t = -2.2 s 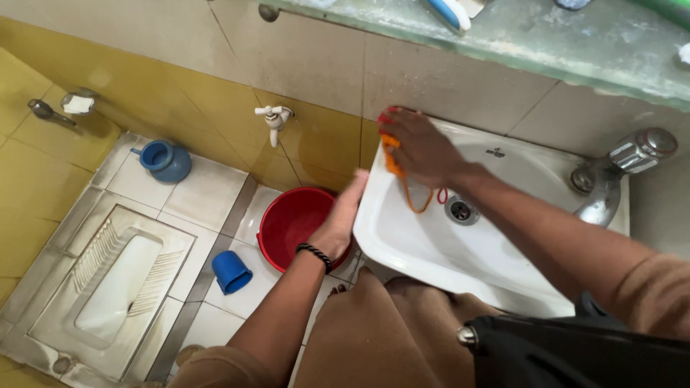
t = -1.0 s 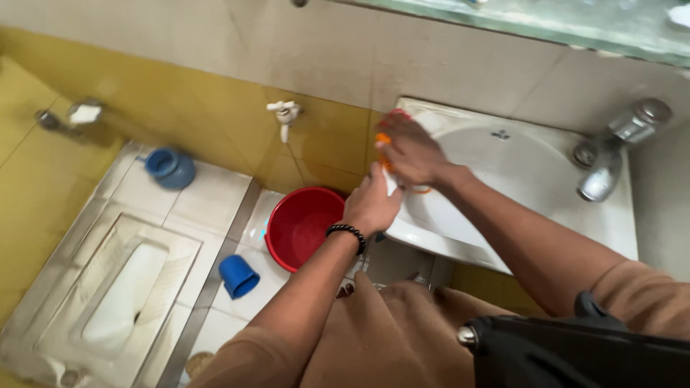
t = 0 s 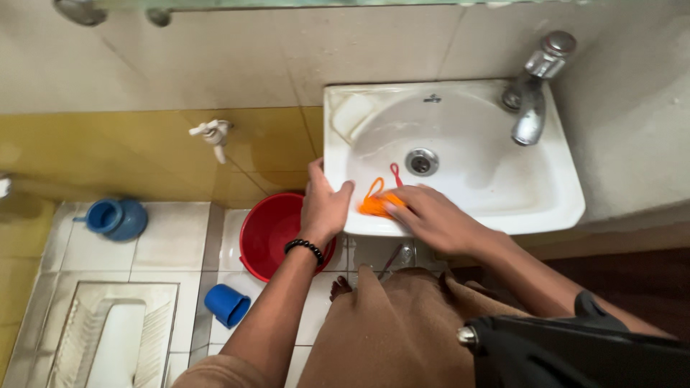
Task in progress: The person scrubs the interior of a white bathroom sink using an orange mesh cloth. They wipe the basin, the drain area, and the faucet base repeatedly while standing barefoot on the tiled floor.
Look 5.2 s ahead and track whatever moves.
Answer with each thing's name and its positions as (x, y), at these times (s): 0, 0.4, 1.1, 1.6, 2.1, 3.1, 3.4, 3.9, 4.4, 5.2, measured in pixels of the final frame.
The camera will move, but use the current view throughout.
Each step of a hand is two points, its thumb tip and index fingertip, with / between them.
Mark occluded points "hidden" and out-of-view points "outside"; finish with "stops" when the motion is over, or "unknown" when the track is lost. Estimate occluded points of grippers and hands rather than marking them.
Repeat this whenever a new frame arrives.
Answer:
orange and red mesh cloth: (383, 204) (513, 161) (491, 117) (538, 136) (515, 178) (486, 133) (502, 161) (497, 144) (491, 142) (492, 161)
right hand: (387, 204)/(389, 206) (506, 182)/(511, 155) (490, 149)/(511, 109) (524, 139)/(555, 116) (529, 184)/(530, 156) (512, 139)/(515, 108) (534, 147)/(547, 121) (531, 136)/(533, 123) (514, 144)/(523, 133) (510, 160)/(532, 115)

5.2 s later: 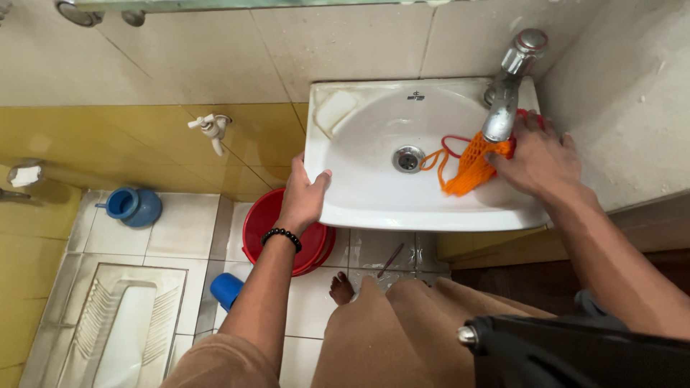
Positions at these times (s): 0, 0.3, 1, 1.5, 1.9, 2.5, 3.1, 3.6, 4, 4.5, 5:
orange and red mesh cloth: (478, 162) (470, 133) (474, 133) (478, 157) (486, 183) (380, 198) (391, 203) (499, 203) (413, 222) (470, 224) (493, 205)
left hand: (327, 173)/(308, 154) (328, 172)/(310, 154) (327, 170)/(309, 152) (331, 171)/(313, 153) (326, 172)/(309, 154) (329, 169)/(307, 150) (328, 170)/(309, 152) (323, 168)/(305, 148) (334, 176)/(315, 156) (336, 175)/(317, 156) (308, 179)/(283, 162)
right hand: (494, 161)/(519, 117) (477, 123)/(518, 81) (499, 126)/(519, 108) (489, 139)/(529, 91) (492, 181)/(496, 155) (376, 205)/(386, 204) (393, 213)/(400, 194) (484, 230)/(509, 205) (404, 257)/(417, 234) (451, 249)/(471, 228) (491, 222)/(501, 209)

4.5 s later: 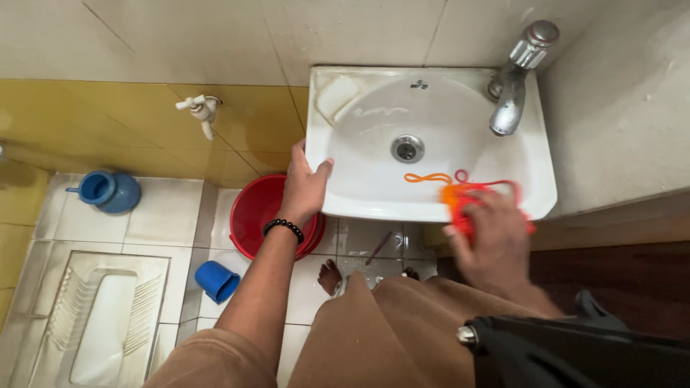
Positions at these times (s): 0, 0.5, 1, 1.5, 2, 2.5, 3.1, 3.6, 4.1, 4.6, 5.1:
orange and red mesh cloth: (466, 205) (487, 184) (351, 168) (494, 174) (468, 107) (467, 102) (467, 144) (498, 150) (486, 153) (477, 137) (479, 140)
left hand: (329, 161)/(307, 141) (300, 166)/(272, 149) (325, 142)/(321, 126) (355, 178)/(337, 147) (334, 157)/(298, 113) (332, 155)/(302, 115) (332, 149)/(302, 112) stops
right hand: (448, 230)/(467, 209) (486, 202)/(495, 188) (337, 206)/(337, 175) (472, 199)/(517, 159) (475, 137)/(509, 89) (467, 118)/(497, 83) (454, 149)/(512, 97) (503, 155)/(517, 115) (491, 135)/(508, 98) (483, 97)/(495, 73) (480, 118)/(500, 78)

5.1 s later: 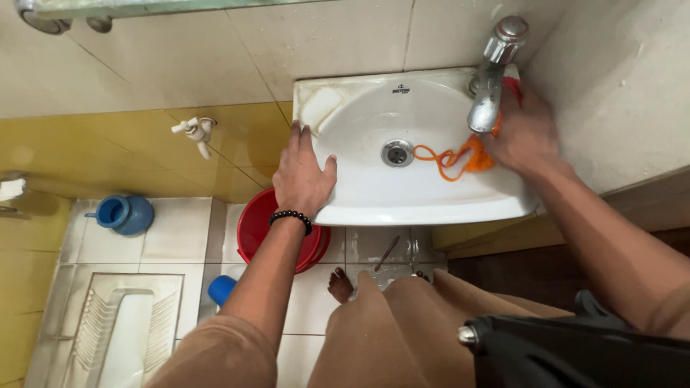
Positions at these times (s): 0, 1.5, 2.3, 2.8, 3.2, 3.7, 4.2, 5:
orange and red mesh cloth: (481, 151) (375, 207) (354, 213) (431, 190) (428, 208) (360, 211) (421, 192) (361, 198)
left hand: (332, 161)/(303, 127) (330, 155)/(310, 161) stops
right hand: (481, 129)/(500, 89) (363, 216)/(369, 195) (350, 237)/(360, 196) (422, 192)/(452, 208) (419, 215)/(423, 209) (353, 215)/(366, 215) (409, 196)/(420, 190) (355, 202)/(369, 207)

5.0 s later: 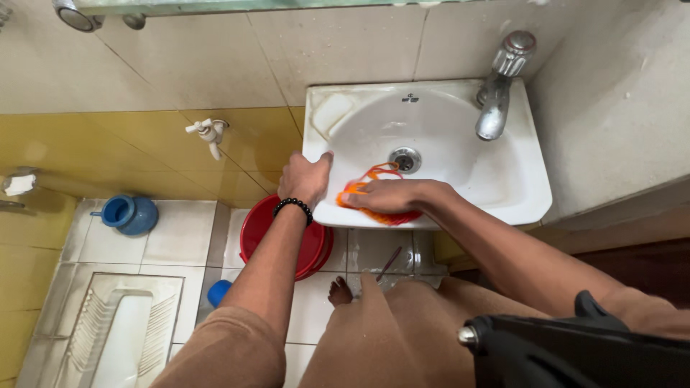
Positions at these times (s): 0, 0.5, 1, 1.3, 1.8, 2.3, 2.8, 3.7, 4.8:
orange and red mesh cloth: (361, 199) (418, 185) (430, 206) (391, 202) (390, 197) (444, 199) (431, 210) (483, 131) (479, 124)
left hand: (331, 156)/(308, 162) (329, 153)/(309, 162) (328, 155)/(308, 161) (326, 156)/(304, 164) (325, 157)/(308, 164) (324, 157)/(305, 163) (324, 158)/(303, 162) (318, 163)/(316, 124) (341, 157)/(328, 122)
right hand: (355, 203)/(368, 210) (400, 197)/(417, 193) (412, 200)/(439, 212) (381, 202)/(409, 205) (374, 197)/(390, 199) (430, 200)/(448, 201) (422, 211)/(441, 205) (516, 108)/(531, 93) (501, 129)/(507, 112)

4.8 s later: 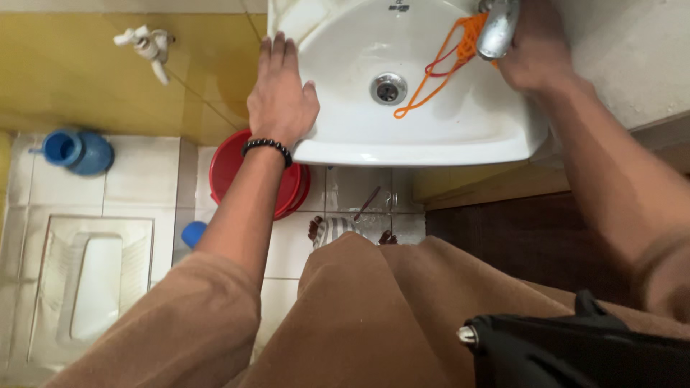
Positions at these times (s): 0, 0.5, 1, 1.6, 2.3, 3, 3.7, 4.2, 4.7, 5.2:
orange and red mesh cloth: (470, 39) (485, 66) (525, 39) outside (495, 28) (466, 11) outside (457, 12) (457, 21) (451, 11)
left hand: (307, 84)/(287, 38) (297, 92)/(279, 47) (304, 90)/(274, 41) (304, 89)/(276, 48) (299, 82)/(277, 40) (295, 77)/(276, 33) (297, 82)/(277, 39) (297, 86)/(277, 43) stops
right hand: (496, 44)/(503, 23) (501, 64)/(525, 23) (550, 25)/(564, 0) outside outside outside outside (448, 13)/(454, 2) (445, 67)/(434, 68) (441, 38)/(438, 31)

